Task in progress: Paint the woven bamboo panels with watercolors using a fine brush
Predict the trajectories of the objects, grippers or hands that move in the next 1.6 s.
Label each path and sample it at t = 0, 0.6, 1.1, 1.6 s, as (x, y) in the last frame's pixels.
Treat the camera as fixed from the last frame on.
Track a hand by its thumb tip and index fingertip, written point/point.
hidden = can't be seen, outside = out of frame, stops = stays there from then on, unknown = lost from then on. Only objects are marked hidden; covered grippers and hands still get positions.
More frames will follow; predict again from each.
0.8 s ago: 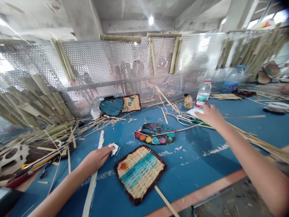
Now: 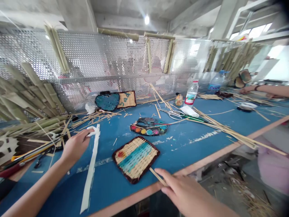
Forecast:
square woven fan with blue stripe and red sun: (136, 159) (144, 105) (147, 80) (141, 87)
twisted white tissue piece: (93, 131) (94, 134) (94, 135) (94, 137)
left hand: (89, 136)/(95, 131) (88, 138)/(95, 134) (90, 139)/(97, 136) (91, 139)/(97, 139)

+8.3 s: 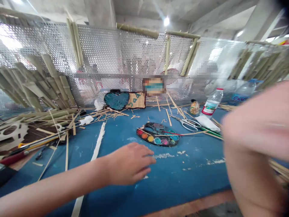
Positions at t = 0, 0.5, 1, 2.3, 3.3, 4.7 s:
blue heart-shaped woven fan: (116, 100) (116, 100) (116, 100) (116, 100) hidden (135, 140)
fine red paintbrush: (169, 134) (169, 134) (169, 134) (176, 128) (166, 125) (155, 134)
left hand: (148, 173)/(157, 169) (161, 172)/(156, 153) (145, 184)/(154, 170) (136, 161)/(139, 162) unknown

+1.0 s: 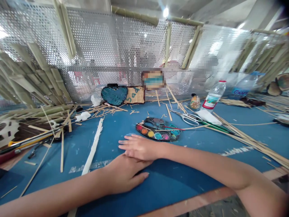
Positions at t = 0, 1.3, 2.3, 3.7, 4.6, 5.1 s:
blue heart-shaped woven fan: (114, 95) (114, 95) hidden (135, 135) (135, 135) (131, 133)
fine red paintbrush: (170, 129) (177, 123) (167, 120) (156, 129) (173, 115) (162, 127)
left hand: (146, 182)/(156, 167) (136, 158)/(139, 159) unknown
right hand: (124, 159)/(117, 155) (184, 122)/(184, 123) (165, 115)/(166, 120) (163, 130)/(158, 130) (175, 112)/(171, 117) (162, 122)/(163, 127)

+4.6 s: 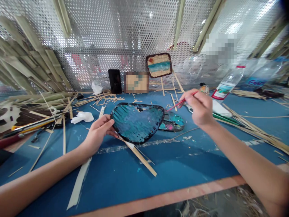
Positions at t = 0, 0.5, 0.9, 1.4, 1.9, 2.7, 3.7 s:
fine red paintbrush: (180, 103) (166, 115) (166, 116) (156, 117) (158, 114) (166, 114) (163, 113)
right hand: (183, 99)/(178, 104) (166, 110)/(167, 116) (168, 108)/(168, 114) (164, 114)/(159, 115) (165, 114)/(160, 115) (164, 110)/(166, 117) (172, 109)/(167, 113)

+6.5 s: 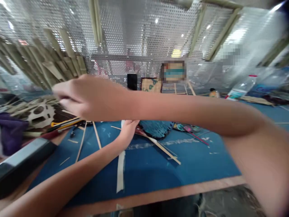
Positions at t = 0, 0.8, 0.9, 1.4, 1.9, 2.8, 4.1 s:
fine red paintbrush: (199, 139) (198, 130) (198, 119) (200, 109) (199, 113) (183, 119) (210, 108)
right hand: (68, 92)/(71, 105) (199, 130)/(206, 135) (200, 121)/(203, 125) (205, 106)/(204, 106) (201, 106)/(200, 112) (196, 119)/(187, 118) (212, 103)/(208, 108)

